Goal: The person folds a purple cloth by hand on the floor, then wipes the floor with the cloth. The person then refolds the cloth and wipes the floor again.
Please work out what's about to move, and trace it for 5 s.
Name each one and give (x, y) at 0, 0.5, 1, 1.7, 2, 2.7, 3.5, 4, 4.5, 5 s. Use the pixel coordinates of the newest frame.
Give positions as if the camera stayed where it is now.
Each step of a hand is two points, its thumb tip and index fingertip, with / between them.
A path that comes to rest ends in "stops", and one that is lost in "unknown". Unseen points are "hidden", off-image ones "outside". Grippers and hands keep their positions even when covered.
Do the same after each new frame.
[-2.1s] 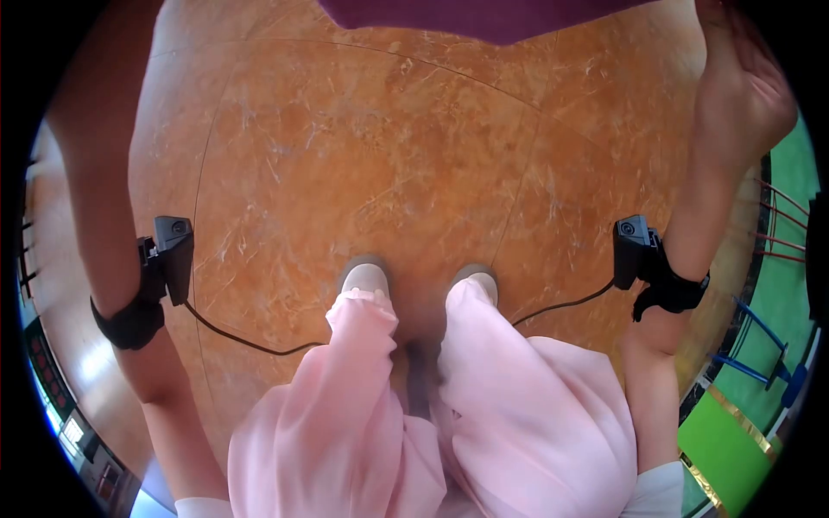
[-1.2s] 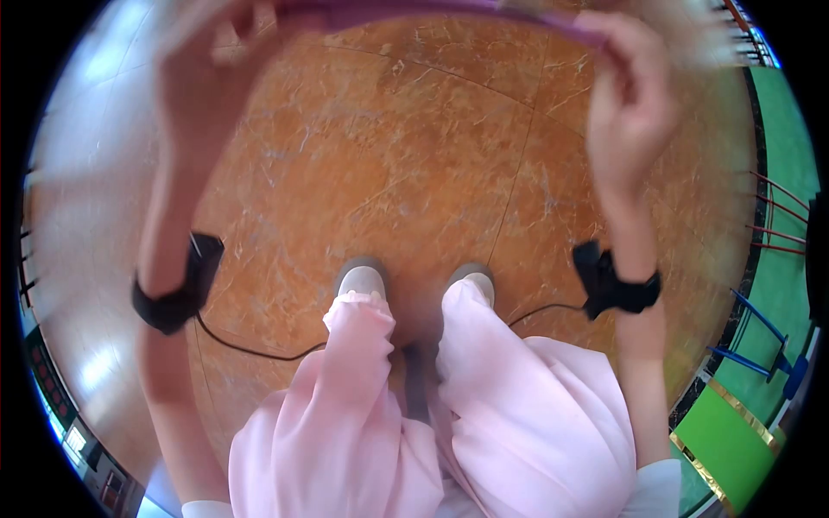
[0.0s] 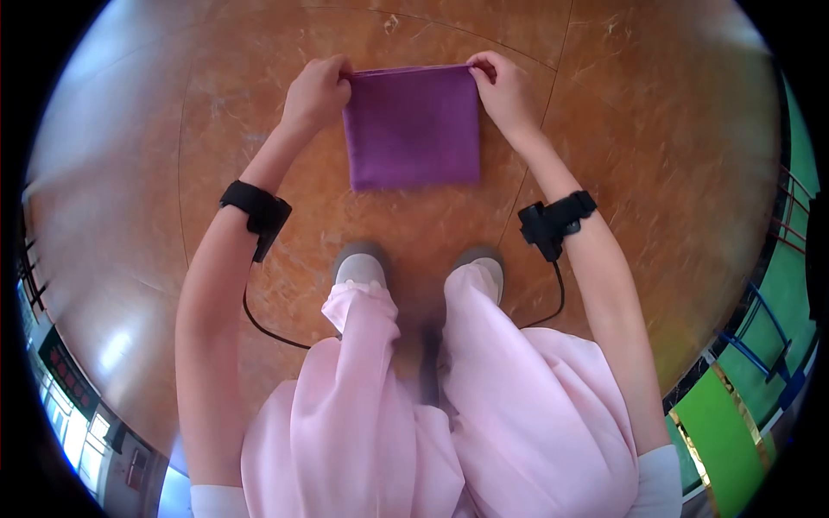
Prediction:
purple cloth: (413, 127) (407, 119) (312, 54) (628, 266) (636, 220) (382, 145) (625, 307) (586, 137) (539, 178) (560, 361)
left hand: (344, 77)/(349, 70) (404, 127)/(392, 83) (315, 70)/(296, 37) (410, 178)/(418, 135) (331, 194)/(335, 168) (292, 202)/(301, 180) (351, 172)/(364, 156) (410, 167)/(424, 154) (361, 191)/(377, 174) (337, 173)/(354, 159)
right hand: (471, 64)/(471, 60) (410, 121)/(416, 78) (311, 61)/(310, 22) (631, 257)/(644, 265) (635, 198)/(649, 210) (378, 176)/(352, 144) (633, 293)/(633, 307) (550, 151)/(567, 124) (532, 211)/(538, 179) (549, 355)/(554, 366)

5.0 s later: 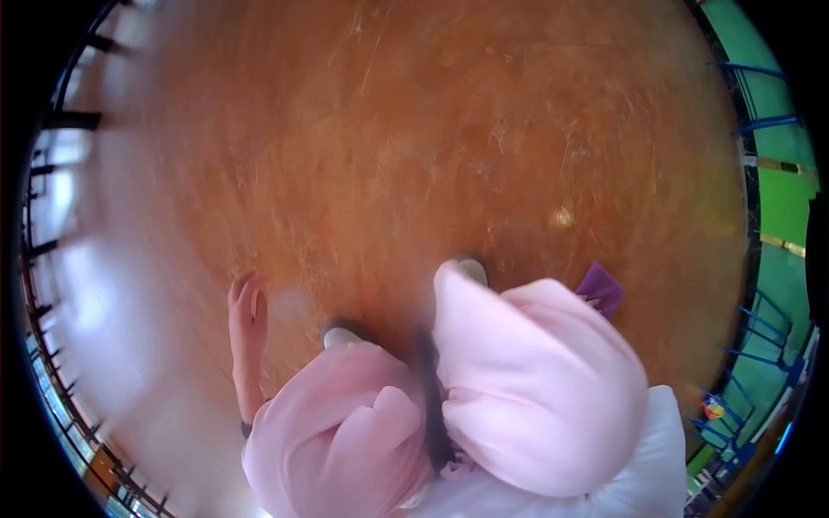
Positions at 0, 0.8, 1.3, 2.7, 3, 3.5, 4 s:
purple cloth: (598, 291) (598, 298) (602, 297) (611, 296) (617, 268) (613, 254) (614, 254)
left hand: (259, 290)/(261, 276) outside (582, 167)/(579, 173) (621, 256)/(610, 286) (634, 227)/(615, 256) (624, 121)/(611, 105) (623, 91)/(615, 81)
right hand: (584, 294)/(599, 300) (585, 294)/(601, 296) (589, 296)/(602, 298) (558, 374)/(564, 375) (599, 274)/(619, 274) (587, 247)/(613, 255) (588, 245)/(613, 256)

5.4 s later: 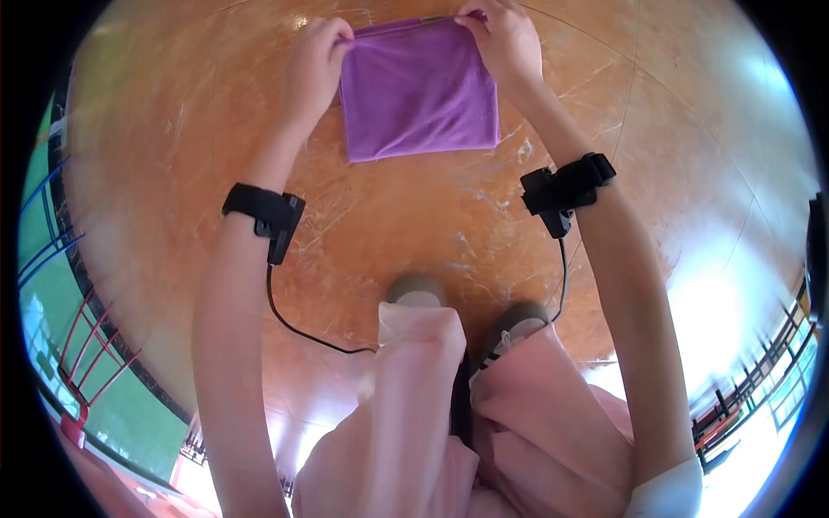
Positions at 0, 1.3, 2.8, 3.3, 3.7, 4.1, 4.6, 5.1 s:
purple cloth: (418, 91) (475, 188) (488, 230) (491, 233) (491, 226) (492, 223) (492, 228) (576, 253)
left hand: (350, 45)/(350, 35) (465, 203)/(472, 154) (442, 170)/(437, 151) (444, 163)/(441, 154) (448, 153)/(443, 145) (451, 156)/(452, 140) (458, 176)/(463, 156) (460, 236)/(500, 212)
right hand: (466, 17)/(464, 8) (487, 187)/(492, 144) (546, 198)/(556, 183) (559, 194)/(561, 184) (560, 181)/(563, 177) (555, 182)/(559, 167) (556, 194)/(559, 171) (646, 281)/(656, 267)

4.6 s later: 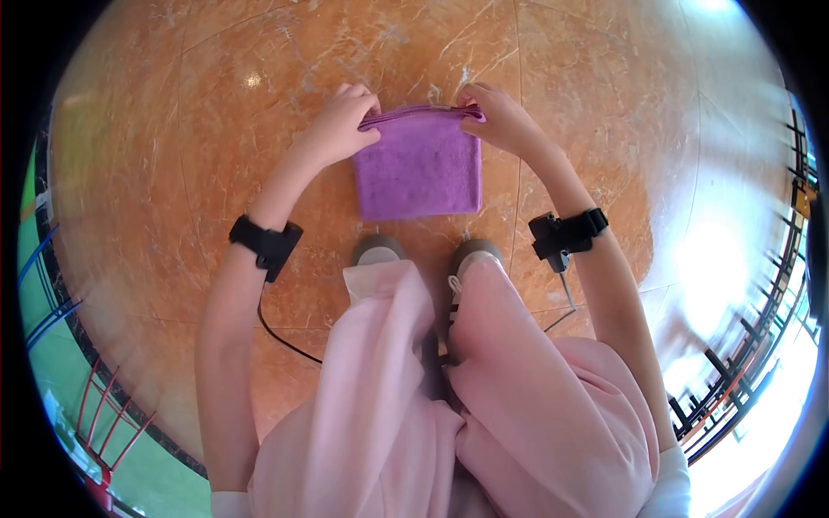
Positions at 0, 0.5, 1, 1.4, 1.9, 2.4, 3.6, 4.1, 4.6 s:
purple cloth: (418, 161) (435, 88) (429, 61) (426, 155) (425, 159) (427, 94) (442, 154) (446, 156) (493, 108)
left hand: (373, 122)/(373, 105) (338, 110)/(359, 81) (349, 99)/(365, 78) (388, 212)/(395, 204) (419, 153)/(417, 114) (424, 86)/(422, 47) (437, 149)/(433, 109) (440, 153)/(443, 113) (490, 105)/(495, 69)
right hand: (467, 114)/(462, 94) (533, 101)/(525, 76) (522, 96)/(516, 79) (480, 209)/(468, 198) (423, 148)/(427, 111) (425, 86)/(430, 46) (438, 149)/(442, 107) (448, 153)/(453, 113) (494, 104)/(507, 69)

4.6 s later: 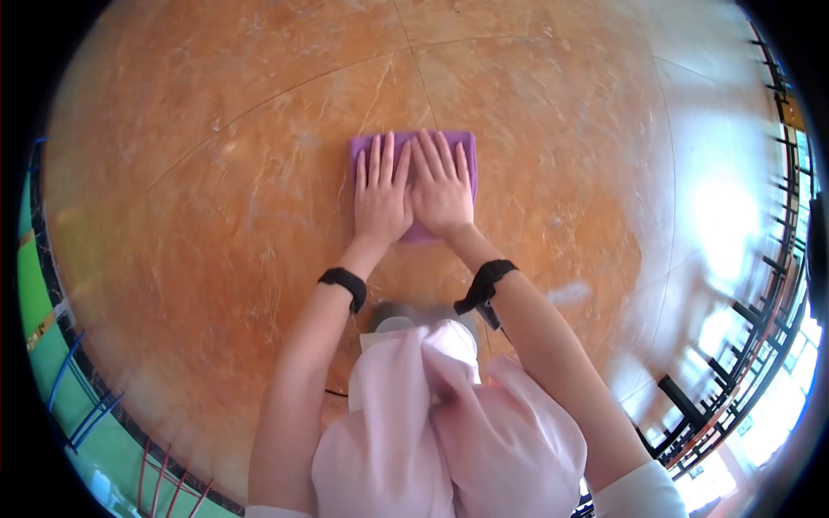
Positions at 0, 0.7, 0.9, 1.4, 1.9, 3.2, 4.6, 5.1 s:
purple cloth: (413, 185) (445, 55) (447, 57) (443, 185) (414, 237) (386, 225) (356, 160) (350, 156)
left hand: (410, 182)/(404, 143) (441, 44)/(448, 14) (443, 48)/(450, 18) (440, 181)/(443, 141) (409, 231)/(409, 194) (376, 223)/(362, 189) (348, 160)/(332, 125) (345, 155)/(328, 120)
right hand: (414, 179)/(416, 138) (446, 43)/(451, 14) (447, 48)/(452, 19) (444, 179)/(452, 138) (410, 232)/(418, 193) (380, 222)/(370, 185) (356, 159)/(343, 123) unknown

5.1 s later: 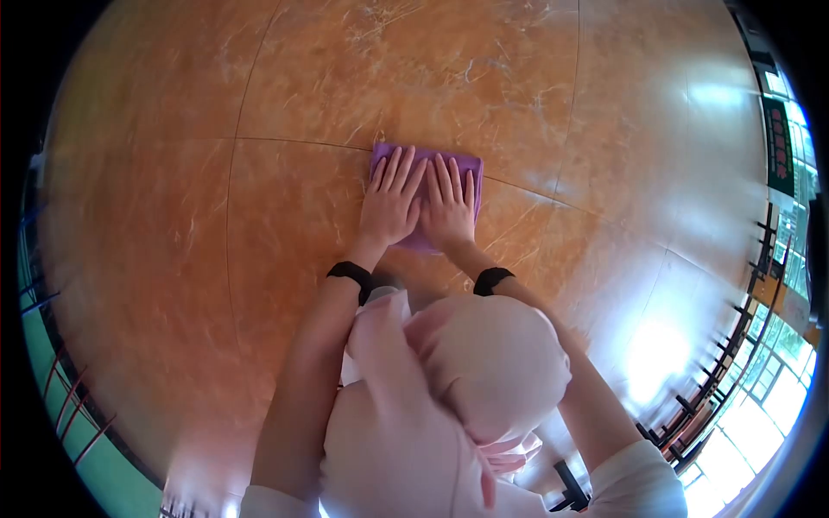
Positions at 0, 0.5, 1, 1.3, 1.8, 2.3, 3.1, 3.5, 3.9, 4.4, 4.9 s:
left hand: (418, 194)/(424, 154) (416, 195)/(425, 156) (417, 195)/(423, 155) (416, 197)/(423, 157) (416, 196)/(425, 155) (420, 198)/(426, 157) (417, 195)/(426, 156) (416, 194)/(426, 154) (422, 232)/(416, 169) unknown

